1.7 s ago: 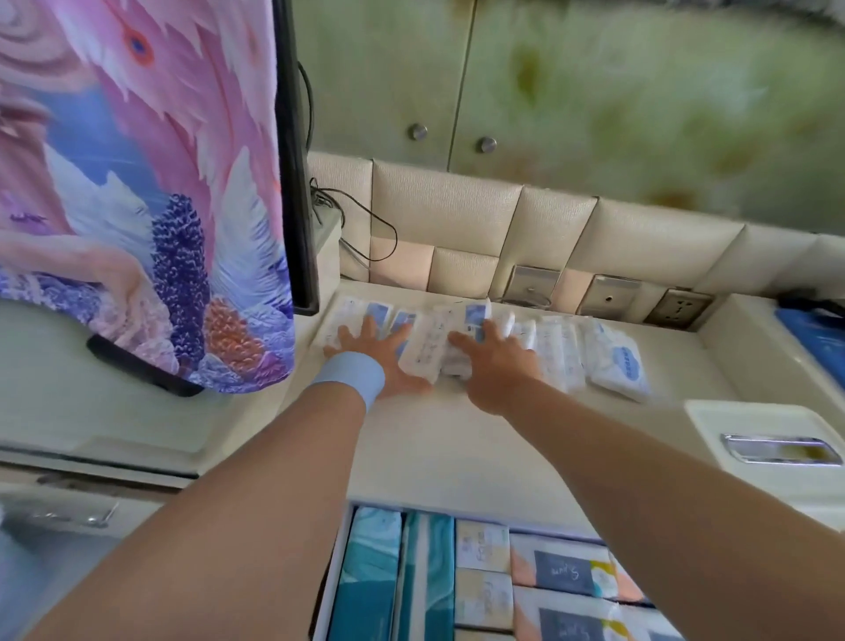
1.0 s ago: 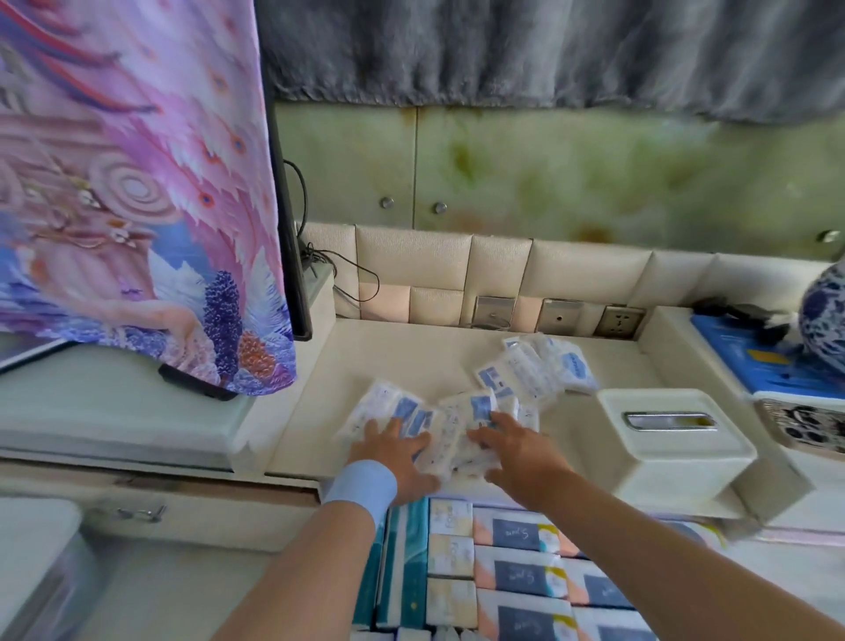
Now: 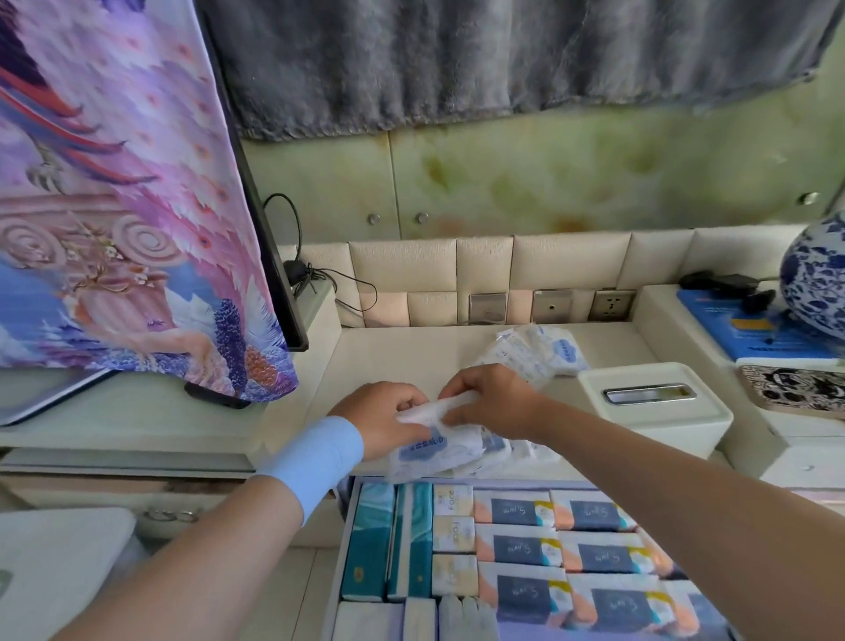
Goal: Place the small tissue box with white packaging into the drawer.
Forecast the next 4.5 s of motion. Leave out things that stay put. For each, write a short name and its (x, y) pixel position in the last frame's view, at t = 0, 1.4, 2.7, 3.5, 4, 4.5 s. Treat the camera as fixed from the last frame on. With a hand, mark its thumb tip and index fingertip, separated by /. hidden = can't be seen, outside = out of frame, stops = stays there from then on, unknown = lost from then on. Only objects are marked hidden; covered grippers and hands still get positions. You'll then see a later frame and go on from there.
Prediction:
small white tissue pack: (440, 443) (512, 548) outside outside stops
small white tissue pack: (430, 432) (502, 514) (476, 590) (555, 627) outside outside
left hand: (432, 429)/(430, 412) (496, 497)/(491, 500) (469, 591)/(465, 533) (562, 619)/(563, 574) outside outside/(511, 607)
right hand: (448, 416)/(444, 401) (533, 540)/(537, 488) outside (528, 582)/(528, 604) outside outside

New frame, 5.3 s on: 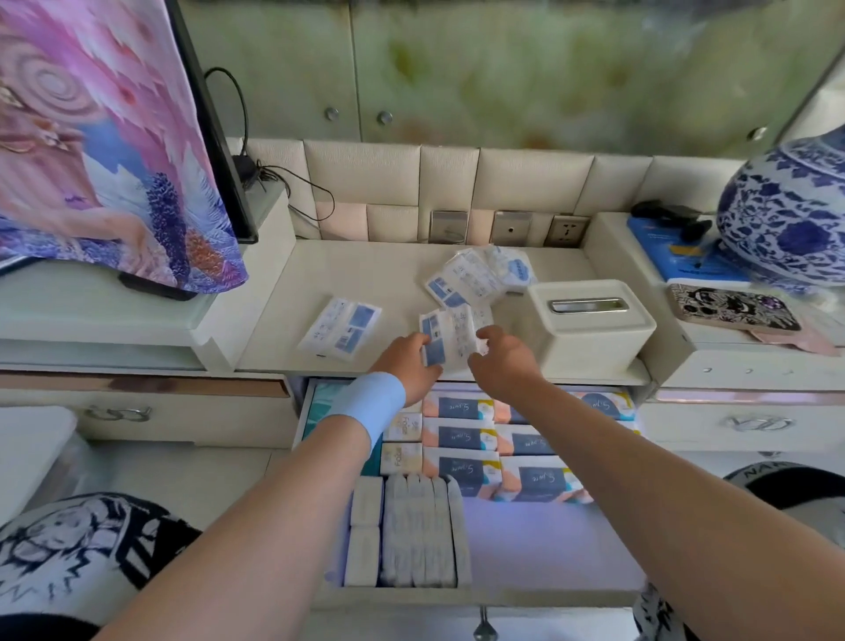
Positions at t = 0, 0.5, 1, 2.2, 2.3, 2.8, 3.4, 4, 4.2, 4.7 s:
small white tissue pack: (448, 337) (419, 330) (409, 367) (523, 446) (539, 496) (501, 525) (474, 545) (481, 538) stops
small white tissue pack: (479, 325) (479, 325) (466, 356) (550, 437) (550, 437) (550, 437) (550, 437) (518, 451) (511, 457) (539, 433)
left hand: (440, 362)/(430, 333) (451, 357)/(419, 333) (381, 376)/(382, 376) (516, 451)/(519, 428) (536, 479)/(537, 459) (457, 533)/(467, 507) (466, 515)/(469, 490) (496, 455)/(500, 426) (493, 436)/(490, 378) (534, 447)/(521, 427)
right hand: (476, 355)/(480, 333) (432, 340)/(421, 349) (473, 385)/(459, 355) (505, 422)/(500, 455) (503, 461)/(503, 486) (513, 535)/(508, 508) (486, 529)/(479, 527) (515, 467)/(547, 447) (518, 471)/(515, 459) (548, 394)/(523, 457)

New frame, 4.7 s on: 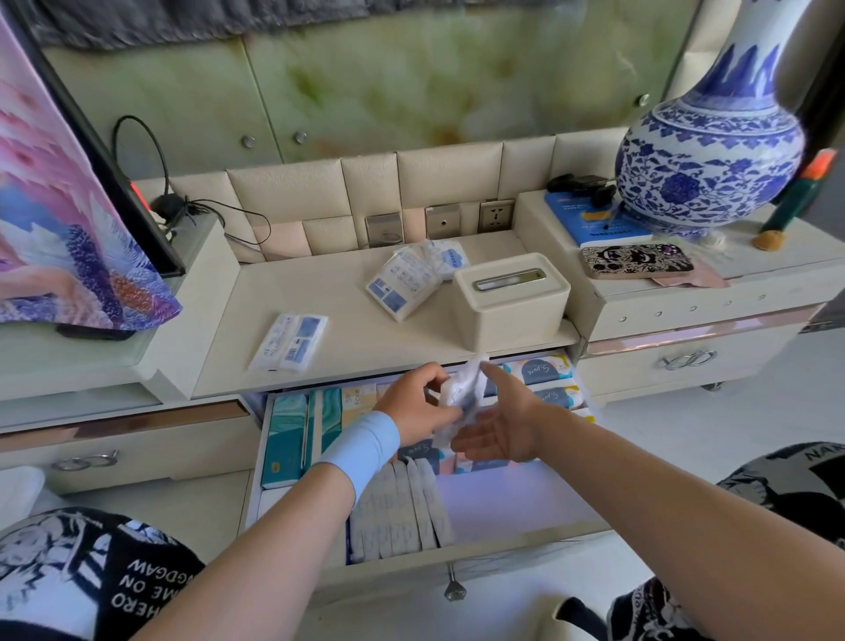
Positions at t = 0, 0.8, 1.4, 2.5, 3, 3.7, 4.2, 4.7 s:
small white tissue pack: (461, 399) (471, 495) (442, 502) (449, 493) stops
small white tissue pack: (298, 342) (298, 342) (298, 342) (308, 335) (334, 307) (332, 353) (324, 413) (323, 405)
small white tissue pack: (272, 341) (272, 341) (272, 341) (281, 327) (316, 309) (315, 365) (307, 435) (368, 431)
small white tissue pack: (401, 283) (401, 283) (401, 283) (393, 285) (389, 294) (370, 341) (392, 367) (405, 421)
small white tissue pack: (448, 258) (448, 258) (448, 258) (448, 258) (448, 259) (415, 288) stops
small white tissue pack: (425, 254) (425, 254) (425, 254) (425, 254) (415, 259) (385, 285) stops
left hand: (464, 413)/(451, 398) (411, 502)/(430, 458) (415, 527)/(419, 456) (319, 358)/(320, 312) (346, 324)/(327, 273) (345, 372)/(323, 317) (313, 404)/(310, 381) (306, 417)/(314, 403)
right hand: (476, 366)/(465, 426) (462, 486)/(477, 481) (439, 504)/(437, 489) (397, 285)/(403, 265) (378, 291)/(411, 258) (366, 342)/(390, 298) (383, 376)/(405, 356) (424, 409)/(441, 390)

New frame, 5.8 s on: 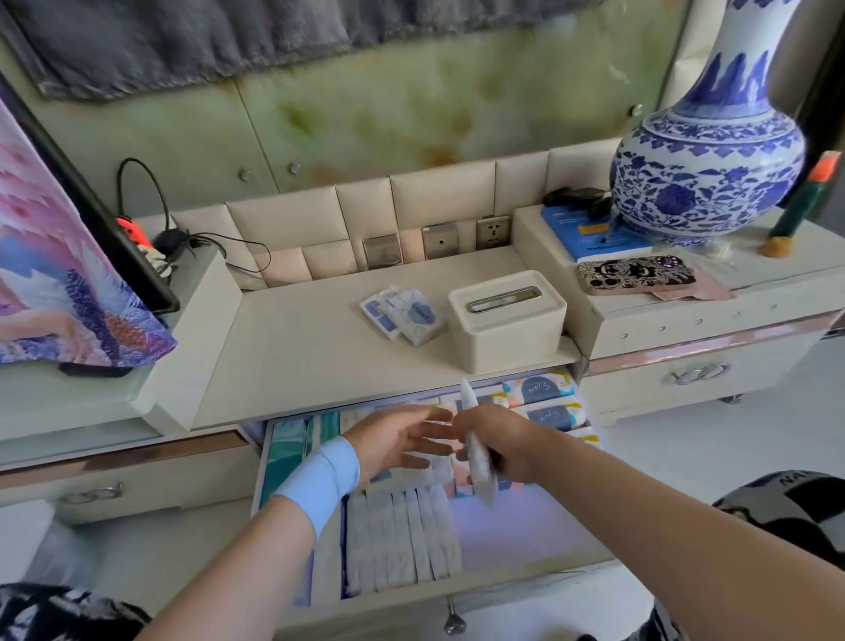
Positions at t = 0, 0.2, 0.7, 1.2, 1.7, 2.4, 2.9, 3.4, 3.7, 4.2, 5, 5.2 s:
small white tissue pack: (477, 443) (482, 460) (496, 508) (457, 528) (460, 527) (460, 527) (460, 527) hidden hidden hidden hidden hidden
small white tissue pack: (389, 473) (374, 439) (371, 412) (373, 449) (400, 429) (510, 504) (486, 525) (457, 530) (467, 535) (467, 535) (467, 535) hidden
small white tissue pack: (433, 456) (433, 456) (433, 456) (433, 456) (433, 456) (417, 437) (414, 441) (387, 440) (384, 453) (436, 417) (517, 515) (476, 526)
left hand: (433, 409)/(453, 421) (414, 468)/(416, 438) (368, 418)/(370, 413) (357, 446)/(352, 433) (386, 425)/(376, 417) (423, 449)/(418, 431) (404, 461)/(399, 445) (386, 427)/(395, 412) (379, 427)/(382, 410) (423, 417)/(420, 406) (463, 538)/(457, 464) (456, 531)/(444, 461)
right hand: (449, 431)/(444, 430) (474, 449)/(476, 454) (490, 502)/(499, 493) (451, 511)/(453, 520) (457, 443)/(463, 466) (516, 491)/(521, 484) (486, 516)/(488, 519) (462, 514)/(469, 506) (420, 409)/(400, 448) (466, 394)/(456, 399) (507, 490)/(511, 490) (470, 515)/(473, 528)

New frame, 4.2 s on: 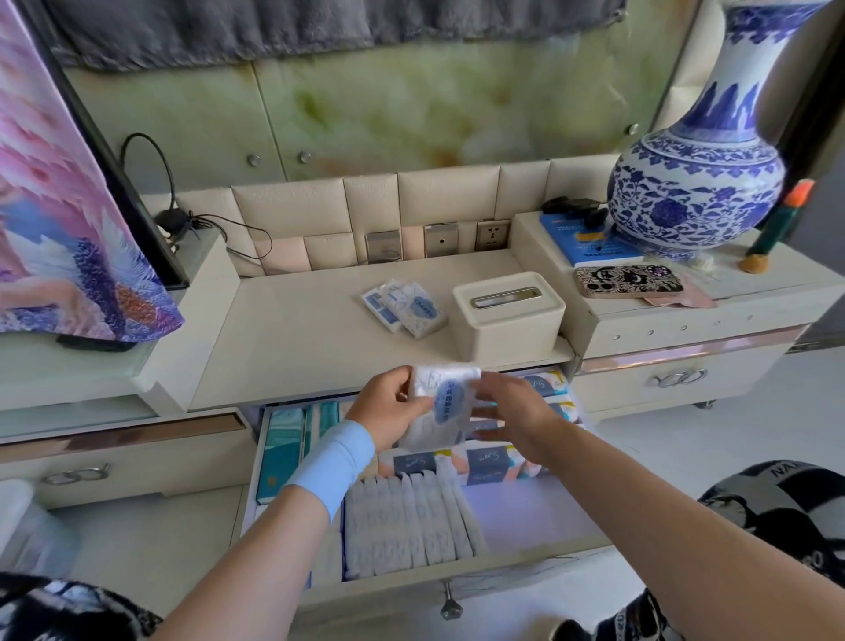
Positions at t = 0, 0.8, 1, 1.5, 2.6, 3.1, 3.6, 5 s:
small white tissue pack: (441, 404) (511, 504) (471, 514) (466, 520) (475, 508) stops
small white tissue pack: (416, 309) (416, 309) (416, 309) (416, 309) (411, 306) (378, 328) (363, 340) (413, 356)
small white tissue pack: (384, 305) (384, 305) (384, 305) (384, 305) (384, 305) (342, 309) (326, 323) (342, 360)
left hand: (433, 401)/(430, 391) (462, 522)/(456, 452) (455, 515)/(444, 449) (448, 525)/(441, 454) (388, 345)/(387, 315) (379, 324)/(375, 293) (327, 345)/(324, 319) (326, 374)/(328, 382)
right hand: (473, 382)/(462, 387) (505, 477)/(508, 478) (469, 500)/(471, 514) (470, 507)/(468, 514) (417, 328)/(415, 300) (376, 323)/(375, 315) (341, 332)/(358, 305) (429, 345)/(406, 343)

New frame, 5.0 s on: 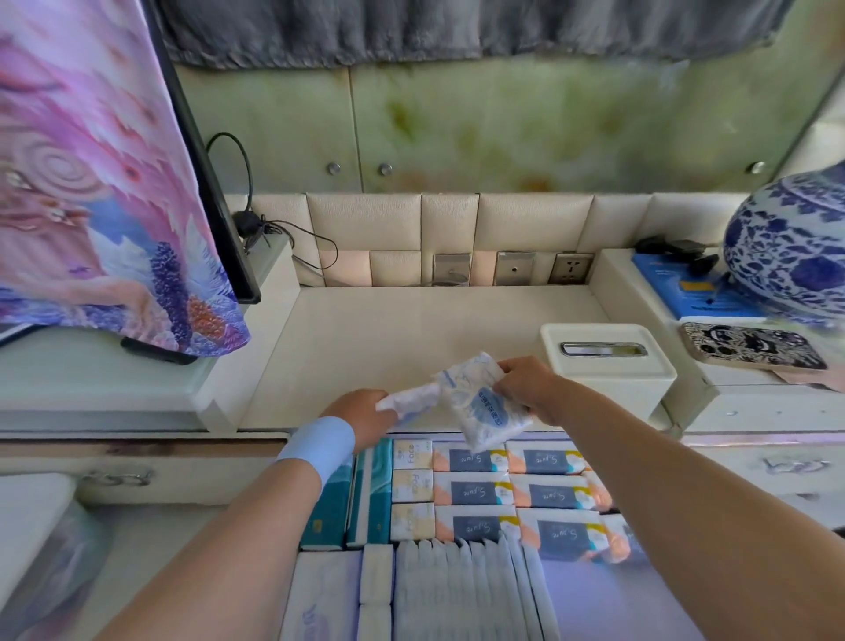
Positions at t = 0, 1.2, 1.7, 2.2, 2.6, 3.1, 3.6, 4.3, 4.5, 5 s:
small white tissue pack: (485, 402) (543, 521) (610, 588) (571, 606) (566, 613) (566, 613) hidden hidden hidden hidden
small white tissue pack: (411, 400) (466, 574) (468, 560) (443, 578) (510, 511) (636, 540) (615, 613) (567, 617) (558, 620) (560, 624)
left hand: (391, 413)/(391, 422) (511, 483)/(510, 468) (456, 528)/(490, 490) (457, 548)/(450, 518) (490, 488)/(477, 476) (601, 575)/(613, 549) (564, 611)/(562, 599) (546, 630)/(542, 540) (544, 621)/(537, 528) (540, 639)/(540, 555)
right hand: (507, 393)/(480, 387) (543, 501)/(540, 467) (594, 574)/(595, 564) (557, 582)/(555, 592) (561, 566)/(561, 579) (625, 518)/(614, 523) (603, 588)/(615, 579) (566, 592)/(547, 594) (549, 595)/(537, 594) (559, 601)/(536, 590)

